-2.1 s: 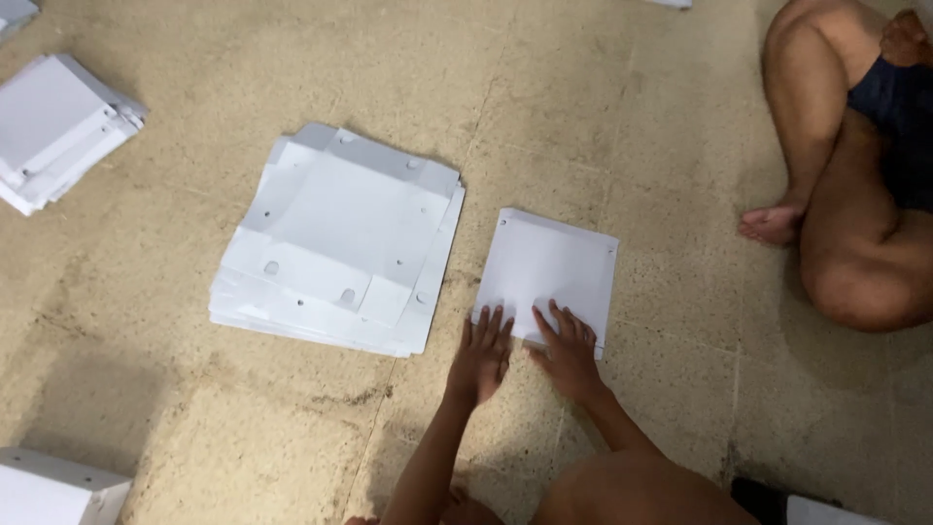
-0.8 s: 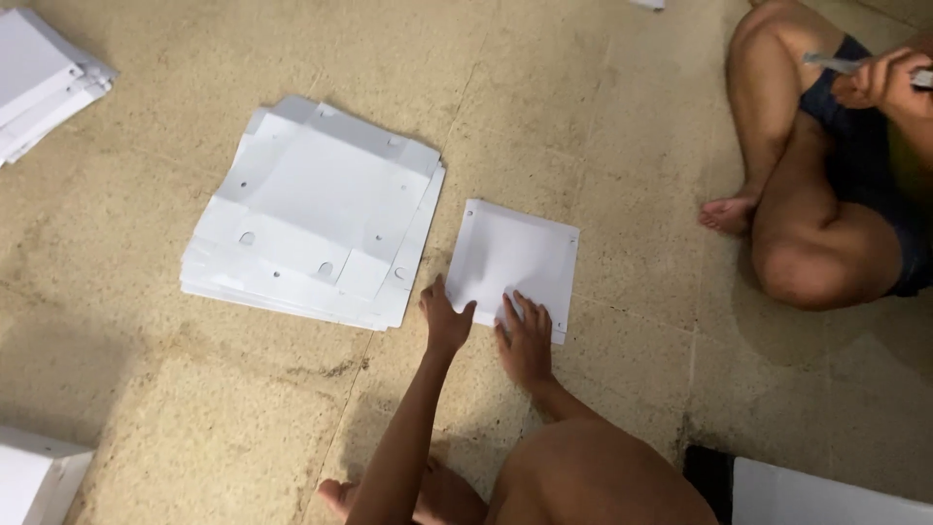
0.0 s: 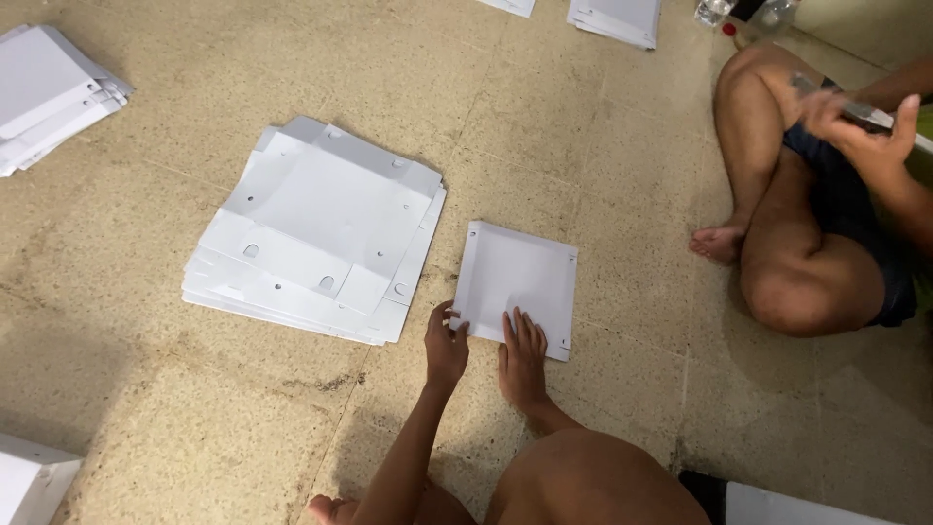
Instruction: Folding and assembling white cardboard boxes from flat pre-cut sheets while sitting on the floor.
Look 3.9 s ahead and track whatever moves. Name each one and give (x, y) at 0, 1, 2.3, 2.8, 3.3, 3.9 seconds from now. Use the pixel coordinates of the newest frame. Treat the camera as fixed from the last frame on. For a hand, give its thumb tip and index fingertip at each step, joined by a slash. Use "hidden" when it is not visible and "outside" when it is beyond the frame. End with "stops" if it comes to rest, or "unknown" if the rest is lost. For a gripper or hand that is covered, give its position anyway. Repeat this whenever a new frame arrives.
white cardboard box lid: (516, 289) (507, 296) (496, 298) (500, 297) (503, 301) (530, 265)
left hand: (464, 323)/(451, 303) (470, 346)/(466, 334) (475, 354)/(474, 329) (472, 356)/(474, 330) (474, 355)/(477, 337) (360, 460)/(347, 427)
right hand: (503, 343)/(504, 313) (492, 354)/(490, 327) (485, 359)/(482, 328) (489, 357)/(496, 319) (504, 366)/(499, 331) (518, 312)/(525, 310)

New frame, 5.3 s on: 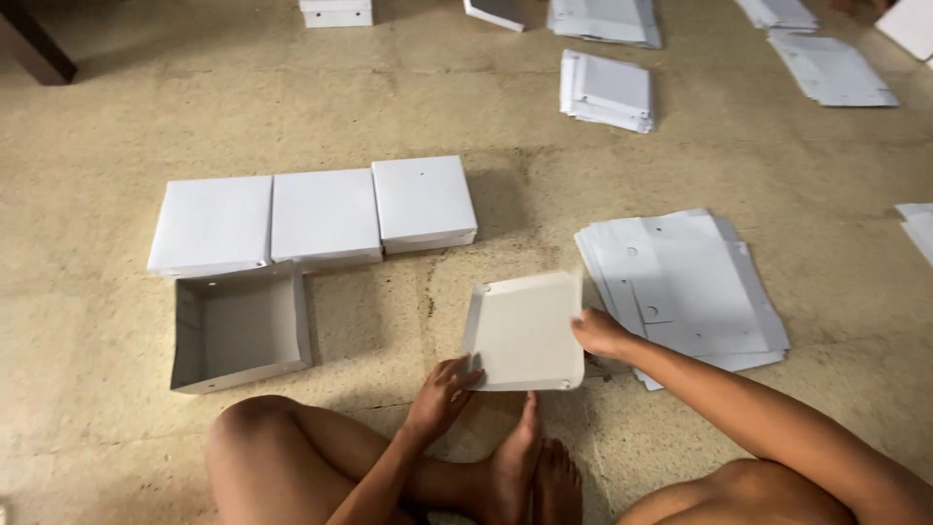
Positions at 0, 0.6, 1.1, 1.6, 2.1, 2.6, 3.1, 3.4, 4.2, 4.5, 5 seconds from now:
white cardboard box lid: (525, 334) (508, 319) (462, 304) (475, 307) (467, 291) (456, 317) (456, 331) (457, 330) (438, 349) (410, 335) (399, 340)
left hand: (471, 390)/(481, 374) (448, 352)/(444, 345) (381, 341)/(393, 333) (414, 357)/(412, 333) (411, 351)/(398, 335) (403, 380)/(410, 373) (413, 381)/(411, 365) (408, 375)/(405, 362) (482, 418)/(473, 416) (460, 397)/(456, 389) (454, 406)/(457, 388)
right hand: (575, 324)/(581, 335) (573, 312)/(565, 306) (523, 303)/(522, 304) (521, 309)/(522, 303) (504, 323)/(499, 288) (483, 309)/(478, 298) (489, 295)/(485, 287) (489, 294)/(489, 275) (489, 341)/(500, 326) (458, 391)/(470, 377) (461, 395)/(459, 390)

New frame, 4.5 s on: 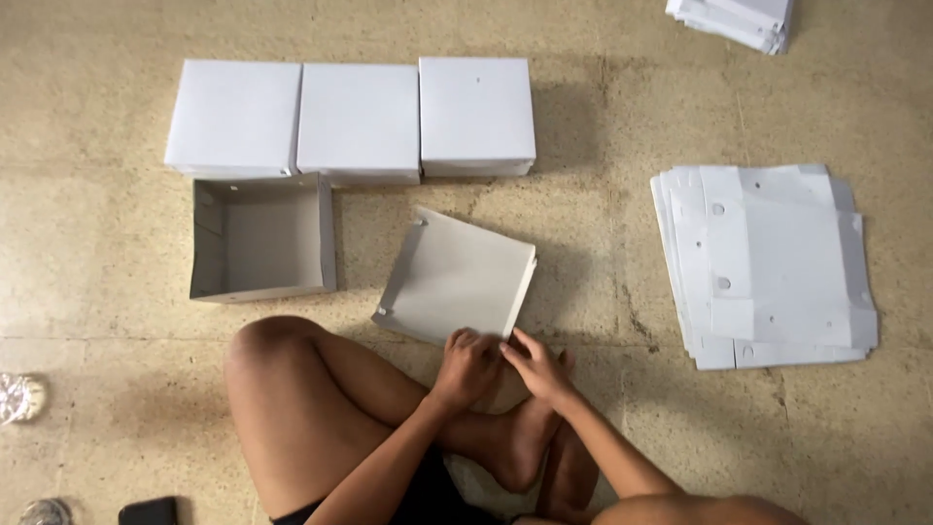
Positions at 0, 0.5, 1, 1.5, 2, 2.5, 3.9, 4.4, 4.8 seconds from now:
white cardboard box lid: (456, 280) (444, 284) (443, 288) (442, 287) (443, 286) (447, 286) (451, 296) stops
right hand: (500, 347)/(514, 331) (502, 349)/(500, 342) (494, 344)/(498, 347) (499, 342)/(501, 345) (494, 348)/(500, 351) (507, 345)/(506, 345) (510, 349)/(513, 352) (514, 355)/(513, 355) (508, 362)/(505, 358)

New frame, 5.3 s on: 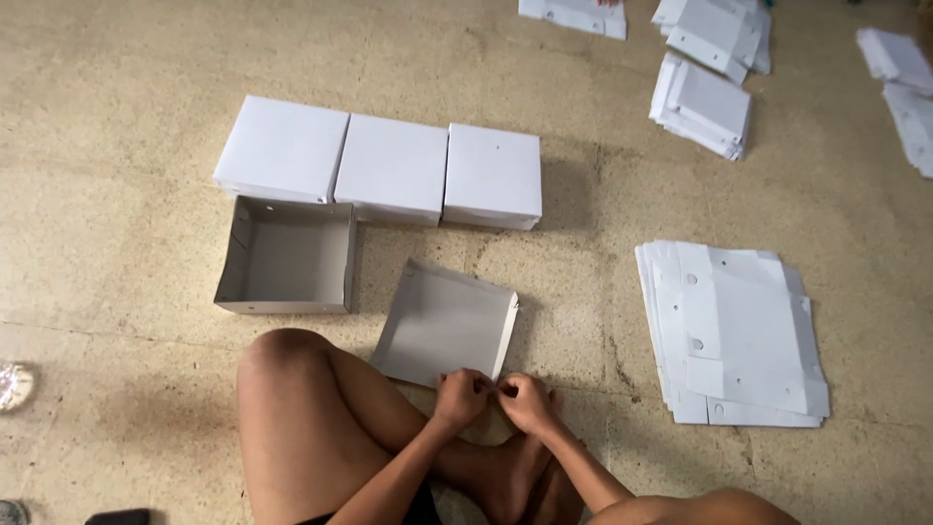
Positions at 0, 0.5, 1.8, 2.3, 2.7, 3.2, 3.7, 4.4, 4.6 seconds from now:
white cardboard box lid: (446, 327) (446, 333) (444, 338) (446, 325) (474, 336) (459, 344) (458, 340) (453, 344) (451, 345)
left hand: (483, 392)/(487, 392) (482, 394)/(485, 391) (494, 408)/(485, 406) (492, 389)/(490, 393) (482, 421)/(477, 419) (528, 357)/(529, 334) (537, 344)/(538, 343) (529, 345)/(522, 329) (526, 348)/(513, 330)
right hand: (498, 392)/(503, 393) (494, 402)/(495, 401) (500, 411)/(498, 407) (506, 368)/(509, 356) (531, 354)/(551, 341) (521, 360)/(532, 337) (523, 359)/(534, 341) (528, 354)/(526, 342) (527, 357)/(525, 345)

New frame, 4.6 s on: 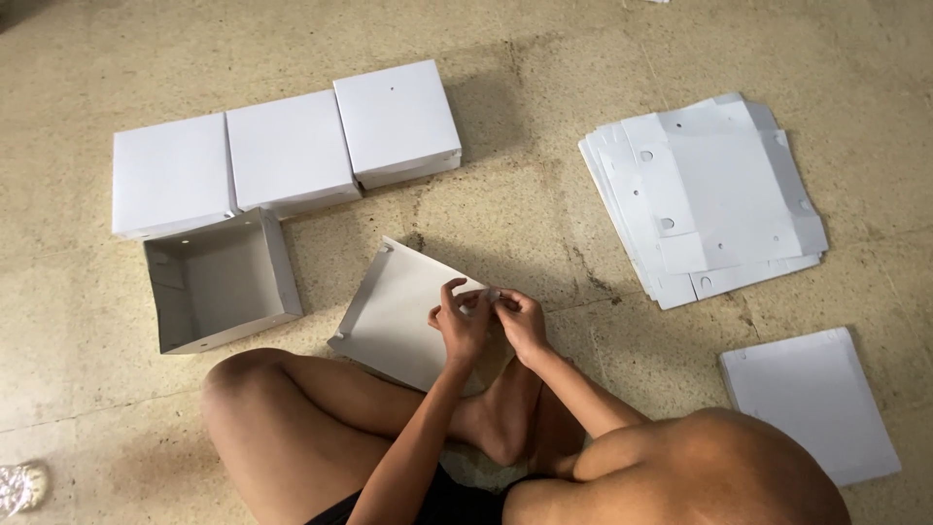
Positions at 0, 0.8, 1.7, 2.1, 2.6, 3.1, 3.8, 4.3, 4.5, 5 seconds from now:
left hand: (487, 295)/(468, 282) (489, 304)/(490, 302) (484, 298)/(485, 297) (484, 300)/(484, 299) (482, 301)/(484, 300) (483, 303)/(484, 304) (483, 301)/(480, 303) (485, 308)/(484, 311) (490, 313)/(483, 307) (488, 306)/(494, 301)

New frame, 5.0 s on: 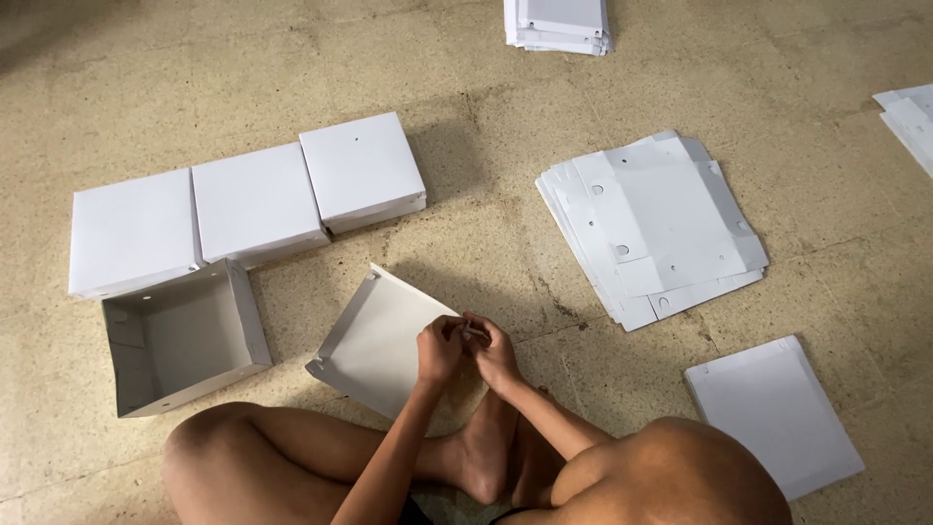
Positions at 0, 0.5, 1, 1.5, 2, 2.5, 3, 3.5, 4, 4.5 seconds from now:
white cardboard box lid: (386, 346) (384, 334) (412, 345) (416, 350) (422, 382) (425, 386) (420, 393) (415, 395) (416, 401) (404, 361)
left hand: (457, 332)/(462, 327) (465, 347)/(460, 334) (432, 397)/(420, 347) (347, 326)/(366, 330) (350, 344)/(354, 324) (359, 331)/(365, 337) (347, 328)/(365, 334) (350, 328)/(362, 333) (345, 324)/(365, 324) (340, 325)/(361, 328)
right hand: (465, 336)/(466, 312) (479, 323)/(468, 317) (477, 337)/(484, 297) (472, 350)/(481, 304) (464, 334)/(470, 312) (466, 321)/(463, 311) (461, 319)/(465, 320) (461, 312)/(450, 319) (461, 317)/(454, 323) (464, 315)/(446, 331)

